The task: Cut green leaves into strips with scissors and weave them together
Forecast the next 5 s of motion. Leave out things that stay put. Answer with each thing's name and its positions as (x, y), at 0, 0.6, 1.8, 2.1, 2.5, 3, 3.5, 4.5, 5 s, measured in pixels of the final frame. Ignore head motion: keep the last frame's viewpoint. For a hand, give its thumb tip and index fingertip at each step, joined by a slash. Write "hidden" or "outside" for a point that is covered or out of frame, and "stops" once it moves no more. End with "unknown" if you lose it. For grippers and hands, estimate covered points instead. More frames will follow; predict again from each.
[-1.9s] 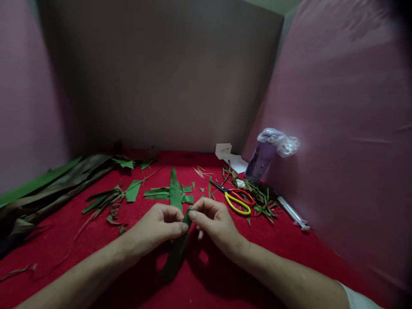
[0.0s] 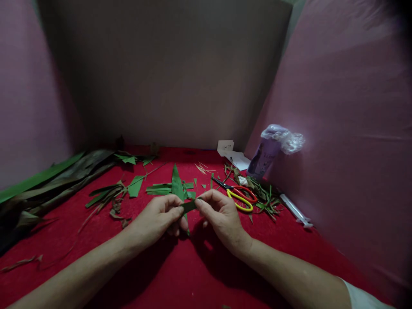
folded green leaf strip: (187, 208) (182, 214) (179, 227) (178, 227) (178, 227) (178, 228) (184, 237) (185, 221) (185, 220)
left hand: (190, 208)/(184, 216) (190, 205)/(195, 203) (189, 205)/(193, 218) (189, 207)/(191, 217) (190, 210)/(191, 218) (191, 209)/(193, 215) (192, 208)/(190, 208) (179, 225)/(186, 227) (177, 221)/(184, 225)
right hand: (197, 201)/(200, 207) (191, 228)/(179, 225) (195, 204)/(197, 208) (195, 203)/(196, 207) (195, 204)/(195, 208) (196, 202)/(193, 201) (193, 207)/(189, 204) (196, 217)/(193, 227) (197, 220)/(194, 223)

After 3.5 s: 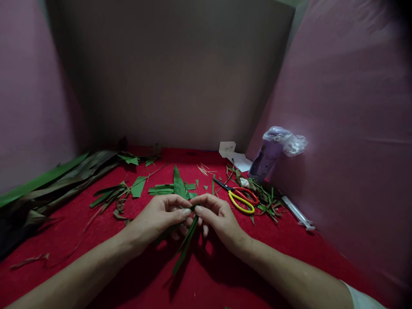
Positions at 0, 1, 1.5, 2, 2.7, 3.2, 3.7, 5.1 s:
folded green leaf strip: (186, 238) (187, 221) stops
left hand: (194, 209)/(192, 208) (181, 225)/(188, 228) (179, 222)/(186, 225) (181, 220)/(188, 224) (181, 221)/(187, 226) (182, 219)/(187, 225) (183, 217)/(189, 224) (184, 219)/(185, 225)
right hand: (195, 208)/(191, 205) (197, 218)/(195, 228) (199, 220)/(196, 224) (198, 222)/(196, 225) (200, 222)/(194, 224) (200, 223)/(196, 225) (200, 222)/(195, 225) (201, 221)/(194, 222)

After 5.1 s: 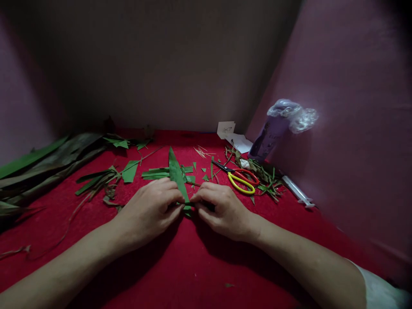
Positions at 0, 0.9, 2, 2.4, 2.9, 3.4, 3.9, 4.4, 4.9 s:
folded green leaf strip: (187, 205) (187, 231) (178, 221) (177, 222) (178, 227) (181, 226) (183, 227) (183, 226) (178, 219)
left hand: (181, 204)/(182, 210) (192, 194)/(191, 200) (194, 191)/(189, 203) (197, 195)/(190, 206) (194, 197)/(185, 208) (189, 191)/(191, 205) (194, 196)/(197, 207) (193, 197)/(193, 209) (196, 196)/(193, 206)
right hand: (200, 205)/(191, 206) (190, 202)/(193, 194) (190, 204)/(191, 194) (189, 206)/(193, 197) (189, 207)/(199, 203) (193, 205)/(201, 198) (195, 202)/(202, 195) (193, 203)/(200, 197) (196, 195)/(201, 198)

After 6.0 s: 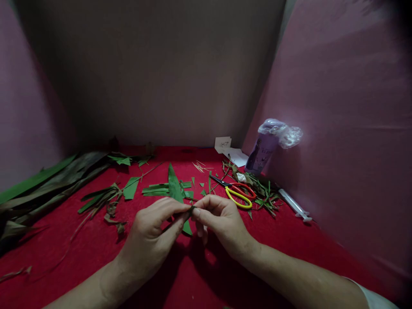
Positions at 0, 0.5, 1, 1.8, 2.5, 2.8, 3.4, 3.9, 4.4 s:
folded green leaf strip: (185, 215) (193, 212) (191, 209) (185, 203) (190, 210) (191, 211) (190, 213) (189, 213) (180, 223)
left hand: (187, 217)/(194, 212) (188, 223)/(197, 217) (183, 219)/(192, 214) (180, 213)/(186, 212) (189, 213)/(190, 210) (190, 215)/(192, 213) (192, 216)/(194, 216) (190, 217)/(191, 215) (185, 209)/(184, 207)
right hand: (193, 210)/(196, 214) (194, 210)/(193, 215) (194, 219)/(190, 213) (205, 210)/(192, 206) (195, 211)/(195, 214) (196, 211)/(197, 215) (196, 215)/(196, 218) (195, 215)/(196, 217) (196, 210)/(194, 212)

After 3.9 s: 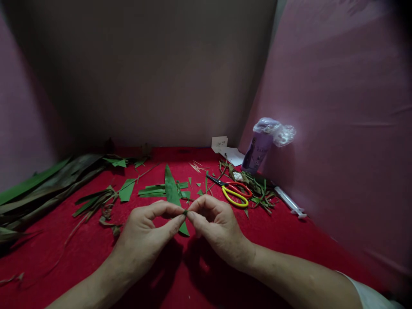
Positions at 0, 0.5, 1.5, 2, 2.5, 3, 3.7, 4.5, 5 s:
folded green leaf strip: (185, 214) (175, 223) (186, 213) (186, 213) (184, 212) (176, 219) (175, 219) (165, 220) (163, 223)
scissors with yellow and red handles: (231, 191) (231, 191) (231, 191) (231, 191) (231, 191) (231, 191) (231, 191) (211, 197) (197, 227)
left hand: (185, 217)/(186, 216) (180, 209)/(179, 208) (184, 216)/(187, 218) (185, 217)/(187, 218) (184, 215)/(185, 216) (179, 208)/(178, 204) (179, 207)/(176, 205) (170, 198)/(168, 200) (168, 198)/(166, 197)
right hand: (190, 215)/(191, 217) (191, 210)/(189, 213) (193, 215)/(189, 218) (192, 216)/(188, 216) (193, 215)/(187, 213) (192, 215)/(187, 215) (201, 197)/(200, 200) (202, 208)/(200, 184) (178, 246)/(189, 211)

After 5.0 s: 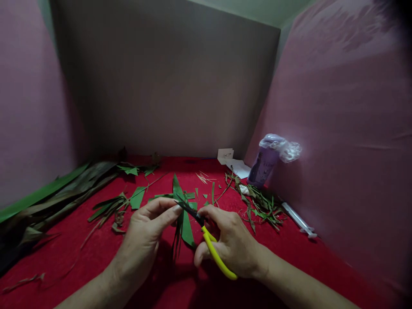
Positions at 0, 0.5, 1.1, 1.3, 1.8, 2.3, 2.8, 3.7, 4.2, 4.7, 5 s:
folded green leaf strip: (178, 232) (184, 237) (186, 238) (185, 238) (184, 238) (184, 235) (187, 249) (192, 244) (189, 227) (198, 223) (196, 220)
scissors with yellow and red handles: (209, 239) (209, 242) (209, 242) (209, 242) (209, 244) (225, 203) (234, 206) stops
left hand: (182, 208)/(180, 207) (186, 211)/(183, 210) (188, 211)/(185, 209) (186, 211)/(185, 209) (186, 211)/(183, 210) (184, 207)/(180, 206) (194, 221)/(184, 220) (188, 211)/(188, 216) (203, 231)/(193, 206) (192, 226)/(196, 227) (194, 224)/(197, 214)
right hand: (190, 257)/(199, 222) (188, 255)/(197, 222) (188, 257)/(199, 232) (188, 256)/(199, 231) (189, 251)/(197, 235) (230, 205)/(227, 202) (194, 234)/(194, 244) (196, 228)/(199, 241) (205, 231)/(210, 240) (209, 232)/(215, 239) (207, 230)/(210, 238)

